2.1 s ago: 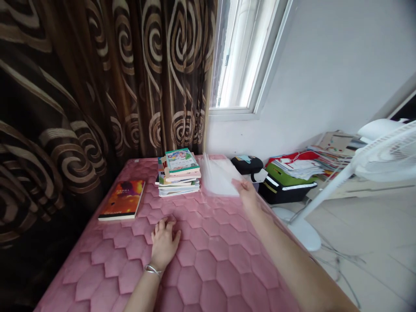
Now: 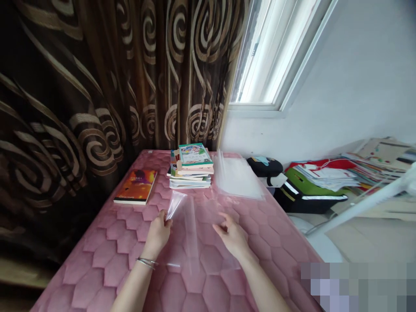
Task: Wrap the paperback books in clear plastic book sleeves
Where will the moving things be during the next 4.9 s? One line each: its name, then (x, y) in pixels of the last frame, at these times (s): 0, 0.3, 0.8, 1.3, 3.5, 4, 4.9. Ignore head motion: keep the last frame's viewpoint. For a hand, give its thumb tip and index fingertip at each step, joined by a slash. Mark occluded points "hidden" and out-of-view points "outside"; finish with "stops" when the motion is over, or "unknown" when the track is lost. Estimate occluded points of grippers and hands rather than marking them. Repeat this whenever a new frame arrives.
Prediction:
green illustrated paperback book: (195, 155) (195, 155) (195, 155) (195, 155) hidden (193, 159) (217, 198)
left hand: (166, 219)/(169, 216) (161, 221)/(162, 212) (190, 232)/(192, 218) (213, 253)/(210, 228) (172, 227)/(171, 213) stops
right hand: (219, 224)/(219, 213) (237, 225)/(236, 213) (236, 227)/(230, 221) (234, 228)/(229, 220) unknown

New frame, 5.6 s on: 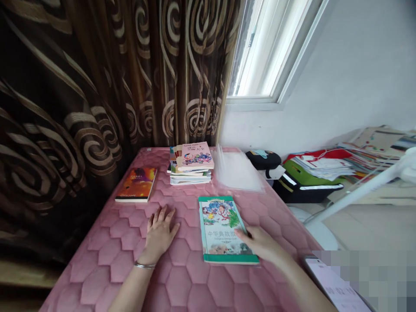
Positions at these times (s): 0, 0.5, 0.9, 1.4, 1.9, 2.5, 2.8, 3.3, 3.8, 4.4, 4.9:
left hand: (176, 223)/(173, 210) (206, 268)/(207, 236) (205, 261)/(209, 236) (206, 262)/(210, 238) (207, 262)/(210, 239) (209, 262)/(209, 238) (209, 262)/(210, 238) (208, 264)/(210, 238) (156, 236)/(153, 228) (164, 240)/(158, 241) (160, 234)/(160, 240)
right hand: (233, 229)/(240, 240) (234, 216)/(241, 229) (235, 216)/(241, 228) (236, 217)/(242, 228) (236, 216)/(242, 227) (235, 216)/(241, 226) (235, 216)/(241, 225) (234, 217)/(239, 223) (235, 218)/(240, 221) (233, 218)/(238, 222) (231, 219)/(238, 228)

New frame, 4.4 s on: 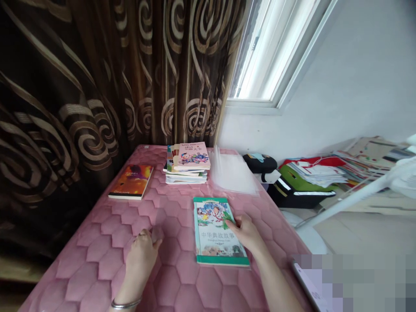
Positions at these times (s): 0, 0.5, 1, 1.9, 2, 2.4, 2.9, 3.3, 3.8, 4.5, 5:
clear plastic book sleeve: (188, 231) (188, 230) (184, 211) (192, 201) stops
green illustrated paperback book: (218, 230) (219, 230) (211, 231) (197, 232) (196, 231) (196, 231) (197, 231) (196, 232) (199, 237) stops
left hand: (156, 238)/(149, 239) (152, 232)/(151, 238) (157, 198)/(156, 199) (177, 176)/(177, 176) (178, 175)/(177, 176) (175, 180)/(174, 172) (161, 240)/(162, 228) (165, 242)/(168, 229) (164, 248)/(170, 234) (173, 261)/(180, 245) (176, 257)/(181, 245)

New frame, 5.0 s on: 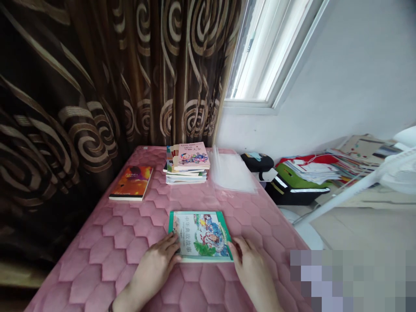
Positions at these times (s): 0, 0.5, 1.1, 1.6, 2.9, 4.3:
clear plastic book sleeve: (194, 205) (194, 205) (194, 205) hidden (191, 188) (195, 187)
left hand: (179, 256)/(183, 244) (175, 214)/(175, 213) (169, 202)/(171, 204) unknown
right hand: (231, 242)/(230, 242) (195, 219)/(193, 215) (179, 220)/(179, 206) (181, 221)/(180, 207) (181, 221)/(178, 209) (214, 199)/(217, 199)

